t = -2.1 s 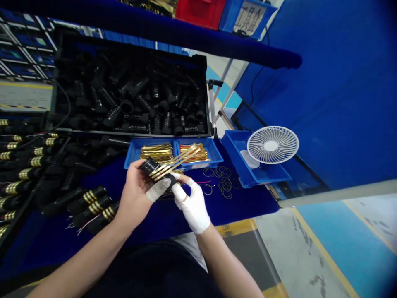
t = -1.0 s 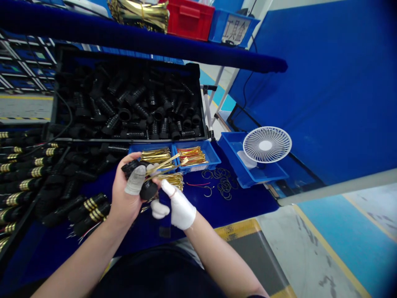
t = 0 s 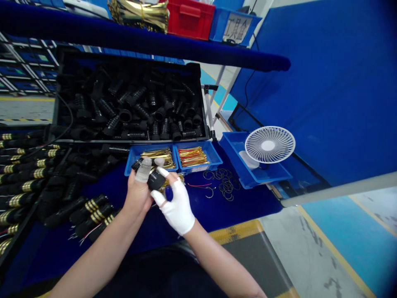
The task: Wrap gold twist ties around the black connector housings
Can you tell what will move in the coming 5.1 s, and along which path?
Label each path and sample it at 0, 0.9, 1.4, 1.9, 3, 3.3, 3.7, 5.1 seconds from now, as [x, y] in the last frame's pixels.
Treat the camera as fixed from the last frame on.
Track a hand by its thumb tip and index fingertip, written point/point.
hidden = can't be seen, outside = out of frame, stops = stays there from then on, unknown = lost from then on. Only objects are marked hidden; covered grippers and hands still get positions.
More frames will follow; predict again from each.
black connector housing with gold strips: [151, 175] [157, 176] [153, 178] [157, 182] [167, 194] [170, 190] [170, 192] [174, 202]
left hand: [151, 159]/[152, 160] [154, 169]/[155, 163] [149, 169]/[155, 162] [154, 175]/[157, 166] [172, 187]/[172, 174] [179, 194]/[174, 172] [177, 197]/[174, 174] [180, 196]/[181, 192]
right hand: [154, 189]/[157, 171] [161, 189]/[163, 172] [164, 191]/[163, 176] unknown

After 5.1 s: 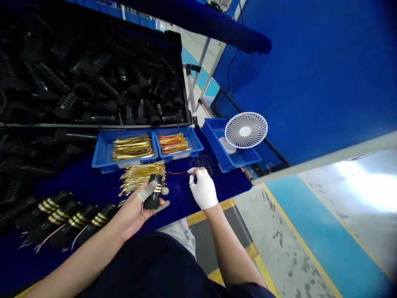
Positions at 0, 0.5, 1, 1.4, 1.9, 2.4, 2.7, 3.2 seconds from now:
black connector housing with gold strips: [153, 191] [154, 186] [148, 209] [155, 189] [153, 180] [151, 198] [145, 202] [115, 224]
left hand: [160, 184]/[161, 180] [162, 188]/[158, 169] [151, 184]/[172, 194] [157, 182]/[161, 183] [161, 185]/[153, 165] [147, 185]/[159, 178] [142, 190]/[156, 187] [117, 239]/[117, 213]
right hand: [192, 177]/[189, 174] [167, 191]/[164, 186] [156, 205]/[156, 193] [205, 163]/[201, 159] [168, 189]/[163, 185] [149, 202]/[149, 184] [138, 206]/[138, 191] [131, 222]/[117, 200]

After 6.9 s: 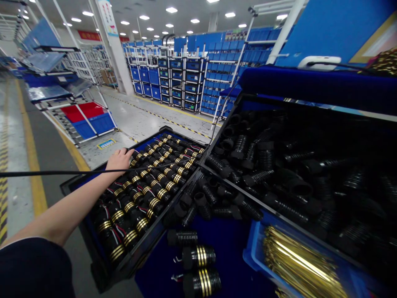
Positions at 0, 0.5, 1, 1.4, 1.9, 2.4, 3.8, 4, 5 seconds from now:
pair of gold-banded black housings: [202, 270] [202, 270] [202, 270] [202, 270] [163, 232] [92, 198] hidden hidden hidden
black ribbed connector housing: [182, 238] [182, 238] [182, 238] [182, 238] [182, 238] [182, 238] [182, 238] [182, 238] outside
left hand: [137, 160]/[136, 153] [144, 166]/[145, 158] [135, 181]/[143, 177] [157, 285]/[170, 269] [153, 233]/[156, 230] [103, 190]/[105, 191] [123, 196]/[127, 189] [165, 255]/[178, 239] outside

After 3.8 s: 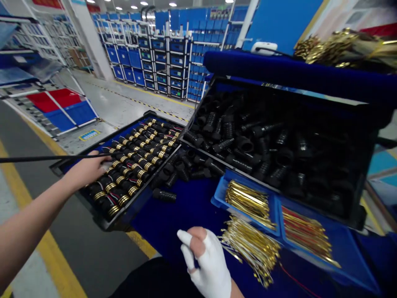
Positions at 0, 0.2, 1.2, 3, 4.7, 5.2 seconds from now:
black ribbed connector housing: [164, 195] [164, 195] [200, 243] outside outside outside
gold strip with white wire: hidden [223, 249] hidden outside hidden hidden
left hand: [115, 167]/[117, 162] [153, 202]/[163, 193] [202, 222]/[212, 234] outside unknown
right hand: [189, 246]/[178, 232] [172, 266]/[170, 258] outside unknown

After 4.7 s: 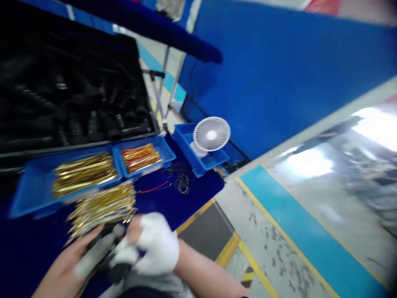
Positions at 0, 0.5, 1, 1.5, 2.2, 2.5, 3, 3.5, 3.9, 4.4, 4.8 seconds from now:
black ribbed connector housing: [112, 248] [109, 247] [106, 246] [102, 243] [13, 286] outside outside outside outside [29, 265] [65, 276]
gold strip with white wire: hidden hidden outside [90, 291] [30, 257] [36, 249] [10, 254] [27, 240] [44, 235] [66, 227] [101, 260]
gold strip with black wire: hidden hidden hidden hidden hidden hidden [77, 154] [24, 233] [46, 232] [61, 212] [91, 238]

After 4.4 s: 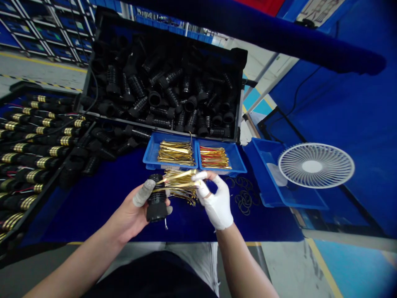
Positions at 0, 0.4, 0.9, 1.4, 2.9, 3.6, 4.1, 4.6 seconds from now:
black ribbed connector housing: [157, 199] [168, 219] [177, 221] [168, 216] [169, 198] [166, 197] [173, 198] [183, 205]
gold strip with white wire: [175, 188] [187, 226] [148, 252] [145, 254] hidden hidden [193, 192] [205, 209]
gold strip with black wire: [176, 176] [185, 205] [147, 243] [148, 246] hidden hidden [192, 186] [205, 198]
gold strip with red wire: hidden hidden hidden hidden [178, 204] [186, 200] [195, 196] [208, 212]
left hand: [156, 181]/[166, 182] [168, 204]/[178, 199] [178, 211]/[180, 205] [174, 211]/[172, 204] [166, 180]/[181, 176] [185, 206]/[176, 189] [175, 191]/[177, 182] [185, 205]/[183, 186]
right hand: [195, 181]/[194, 178] [180, 207]/[185, 209] [186, 207]/[188, 210] [248, 217]/[225, 236] [178, 203]/[181, 205] [177, 203]/[181, 206] [190, 199]/[191, 192] [192, 196]/[195, 200]

